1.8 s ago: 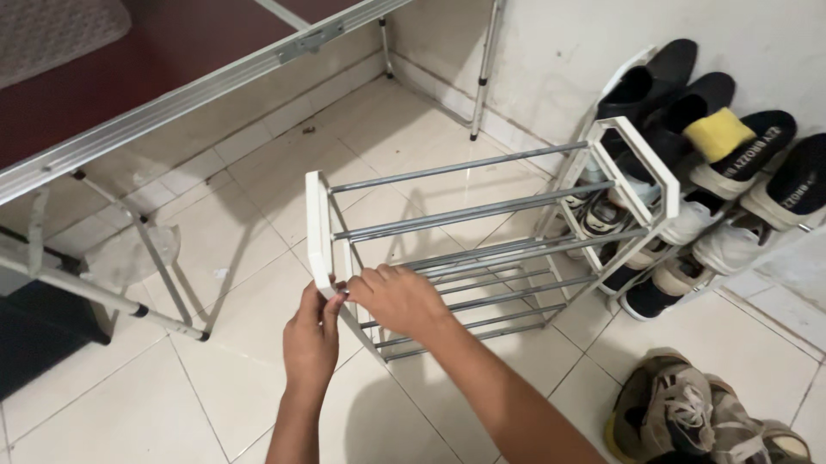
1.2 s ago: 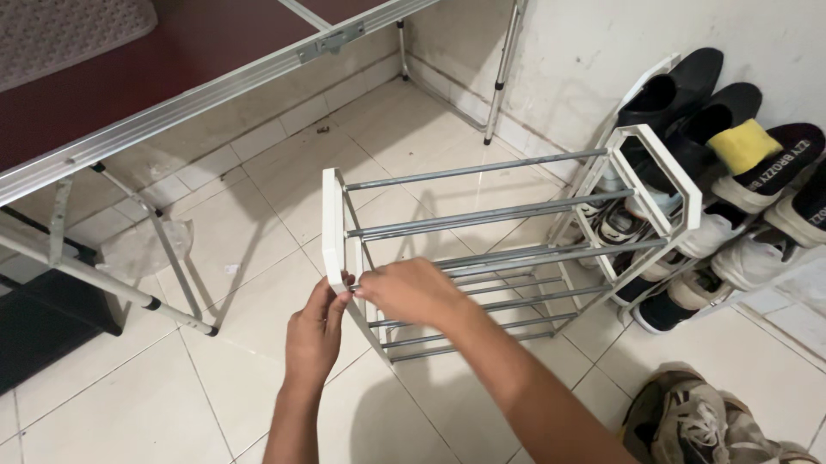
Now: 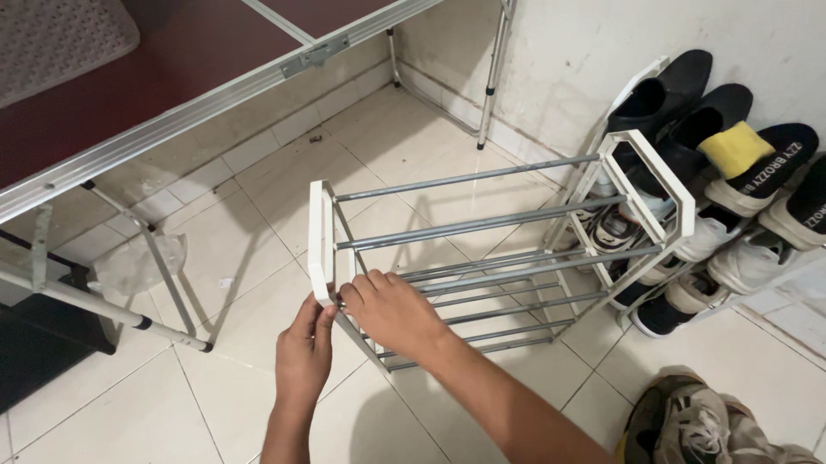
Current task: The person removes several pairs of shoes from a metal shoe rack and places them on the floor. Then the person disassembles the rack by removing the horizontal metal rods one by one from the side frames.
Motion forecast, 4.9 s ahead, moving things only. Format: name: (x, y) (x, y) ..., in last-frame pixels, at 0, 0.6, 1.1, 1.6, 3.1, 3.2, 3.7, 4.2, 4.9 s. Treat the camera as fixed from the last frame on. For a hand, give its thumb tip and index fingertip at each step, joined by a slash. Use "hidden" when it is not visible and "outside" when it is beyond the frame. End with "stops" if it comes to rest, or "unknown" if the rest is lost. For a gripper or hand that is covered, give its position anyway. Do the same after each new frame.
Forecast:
white-framed metal shoe rack: (490, 255) (488, 255) (491, 251) (491, 251) (476, 257) (471, 257) (467, 257) (454, 248) (457, 246)
gray metal rod: (501, 276) (503, 279) (500, 275) (504, 273) (498, 287) (498, 287) (498, 287) (475, 283) (463, 281)
left hand: (329, 308)/(326, 289) (330, 306)/(323, 287) (336, 302)/(328, 286) (332, 304)/(327, 290) (321, 300)/(315, 282) (344, 304)/(292, 289) (593, 302)/(607, 263) (605, 284)/(613, 263) (621, 273)/(592, 268)
right hand: (352, 310)/(354, 296) (354, 307)/(360, 301) (353, 309)/(354, 299) (345, 308)/(357, 306) (657, 280)/(681, 247) (648, 282)/(655, 251) (637, 279)/(645, 262) (623, 282)/(642, 268) (623, 280)/(630, 246)

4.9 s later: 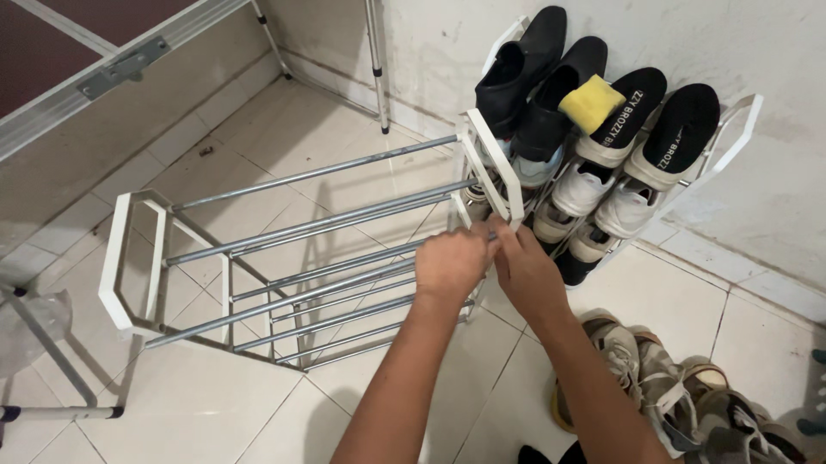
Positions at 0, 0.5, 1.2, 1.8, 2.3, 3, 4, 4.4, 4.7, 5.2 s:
white-framed metal shoe rack: (329, 251) (329, 251) (338, 249) (320, 232) stops
gray metal rod: (323, 291) (302, 340) (172, 436) (186, 420) (314, 418) (467, 332) (480, 329) (425, 323) stops
left hand: (497, 244)/(473, 243) (473, 268)/(442, 274) (255, 354)/(233, 360) (254, 324)/(251, 316) (421, 355)/(423, 343) (395, 362)/(392, 360) (409, 373)/(409, 351) (384, 312)/(381, 297) (331, 275)/(316, 255) (206, 255)/(167, 227)
right hand: (496, 251)/(494, 217) (493, 248)/(492, 219) (491, 267)/(504, 262) (470, 242)/(480, 230) (446, 343)/(437, 328) (514, 342)/(507, 332) (501, 355)/(496, 339) (448, 289)/(450, 277) (406, 239)/(402, 211) (411, 189)/(393, 172)

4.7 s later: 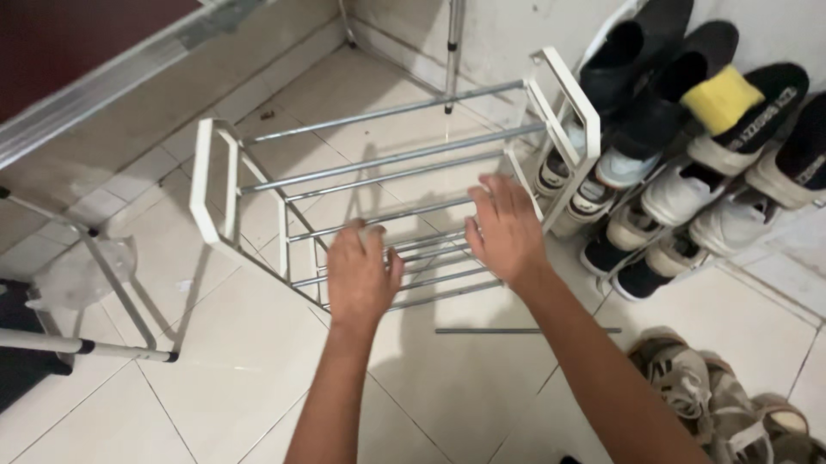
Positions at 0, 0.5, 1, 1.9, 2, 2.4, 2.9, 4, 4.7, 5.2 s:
white-framed metal shoe rack: (400, 193) (383, 205) (440, 221) (459, 222) (456, 220) (459, 224) (475, 231) (479, 249) (492, 256) (493, 254)
gray metal rod: (394, 157) (394, 157) (394, 157) (450, 205) (448, 204) (448, 205) (455, 207) (468, 232) (481, 241) (479, 241)
left hand: (390, 251)/(378, 229) (268, 221)/(234, 188) (289, 255)/(243, 214) (295, 260)/(250, 218) (296, 260)/(249, 217) (292, 258)/(258, 224) (302, 245)/(274, 218) (302, 248)/(273, 218) (305, 250)/(283, 219) (313, 240)/(296, 219)
right hand: (471, 221)/(472, 191) (480, 169)/(462, 149) (417, 216)/(415, 191) (335, 230)/(363, 232) (339, 230)/(363, 228) (312, 234)/(328, 232) (313, 238)/(303, 221) (316, 244)/(316, 236) (319, 246)/(324, 247) (319, 235)/(324, 237)

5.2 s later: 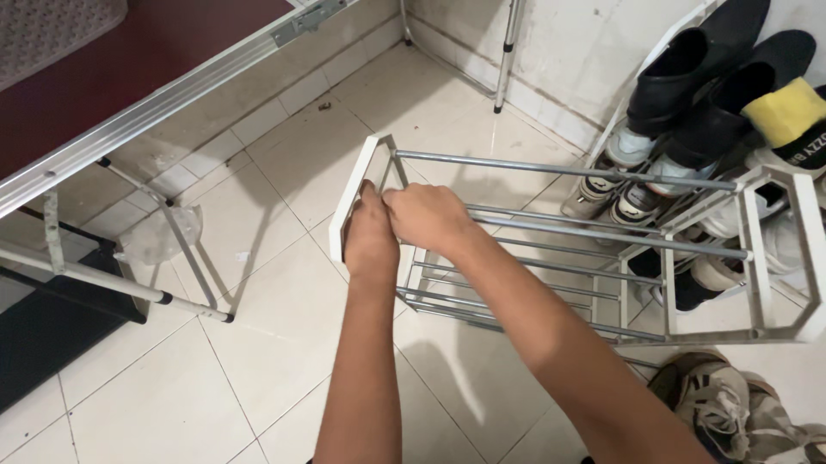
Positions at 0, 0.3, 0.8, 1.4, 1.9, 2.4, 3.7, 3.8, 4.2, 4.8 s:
white-framed metal shoe rack: (555, 247) (556, 251) (545, 249) (527, 246) (497, 236) (489, 228) (482, 240) (479, 244) (486, 230) (489, 236)
gray metal rod: (561, 229) (588, 228) (588, 228) (588, 228) (549, 202) (530, 194) (504, 208) (502, 212) (472, 199) (469, 252)
left hand: (382, 215)/(369, 194) (384, 212)/(366, 165) (398, 212)/(391, 186) (581, 239)/(611, 195) (613, 212)/(594, 202) (654, 216)/(630, 201) (630, 202)/(625, 203) (630, 203)/(622, 203) (622, 201)/(567, 207) (593, 245)/(587, 244)
right hand: (393, 210)/(396, 214) (483, 221)/(483, 192) (695, 285)/(747, 253) (718, 225)/(735, 199) (698, 234)/(733, 198) (684, 212)/(724, 180) (683, 202)/(709, 177) (678, 202)/(702, 177) (679, 191)/(706, 159) (617, 261)/(608, 234)

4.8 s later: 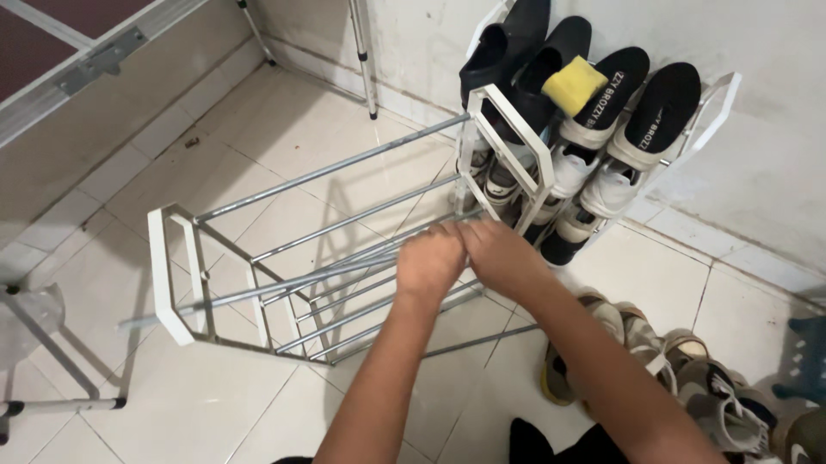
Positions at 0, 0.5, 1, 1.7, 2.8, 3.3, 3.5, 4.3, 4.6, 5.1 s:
white-framed metal shoe rack: (355, 242) (355, 242) (355, 242) (355, 242) (368, 248) (377, 267) (395, 277) (426, 285) stops
gray metal rod: (303, 280) (505, 330) (502, 312) (476, 325) (390, 370) stops
gray metal rod: (333, 168) (333, 168) (333, 168) (333, 168) (333, 168) (333, 168) (333, 168) (387, 226) (385, 224) (392, 218)
left hand: (451, 238)/(446, 238) (419, 334)/(410, 332) (433, 342)/(421, 340) (409, 358)/(413, 352) (268, 251)/(222, 233) (211, 256)/(191, 268) (199, 267)/(203, 278) (209, 283)/(228, 294) (200, 280)/(227, 287) (208, 266)/(229, 274)
right hand: (468, 249)/(456, 227) (605, 295)/(617, 289) (526, 317)/(525, 307) (495, 354)/(495, 329) (482, 196)/(499, 152) (467, 224)/(474, 194) (356, 250)/(348, 216) (229, 277)/(266, 272) (230, 281)/(230, 263) (242, 265)/(245, 260)

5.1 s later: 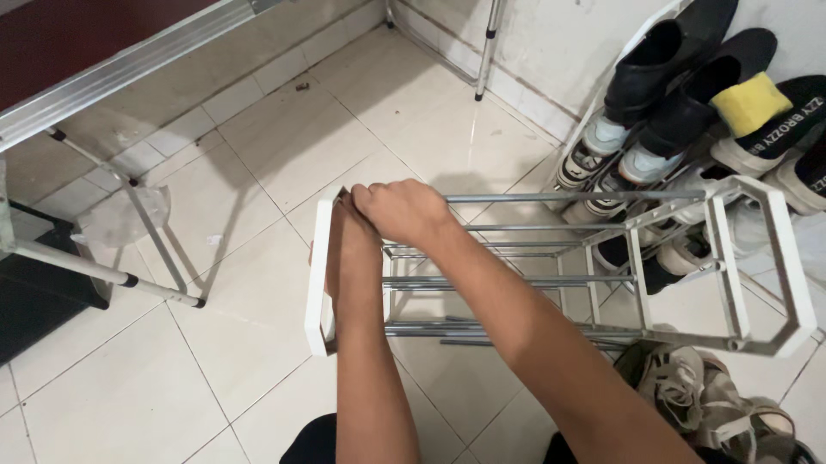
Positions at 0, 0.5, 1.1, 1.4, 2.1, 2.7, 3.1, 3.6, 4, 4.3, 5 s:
white-framed metal shoe rack: (552, 271) (557, 270) (558, 272) (559, 272) (509, 264) (522, 292) (492, 294) (493, 296) (490, 285) (485, 287) (485, 292)
gray metal rod: (527, 197) (538, 197) (538, 198) (539, 194) (518, 205) (518, 205) (498, 219) (483, 208) (483, 206) (479, 208) (477, 212)
left hand: (351, 198)/(361, 212) (353, 189)/(360, 209) (346, 190)/(356, 211) (344, 184)/(361, 209) (342, 190)/(354, 189) (433, 272)/(392, 235) (702, 255)/(725, 214) (701, 218)/(679, 214) (702, 221)/(676, 217) (699, 219)/(666, 210) (695, 206)/(681, 197)
right hand: (372, 206)/(375, 202) (372, 202)/(376, 198) (368, 205)/(378, 209) (364, 199)/(379, 196) (599, 219)/(617, 198) (705, 257)/(771, 219) (720, 247)/(743, 216) (736, 239)/(743, 215) (730, 236)/(735, 207) (718, 239)/(729, 205) (714, 218)/(726, 191)

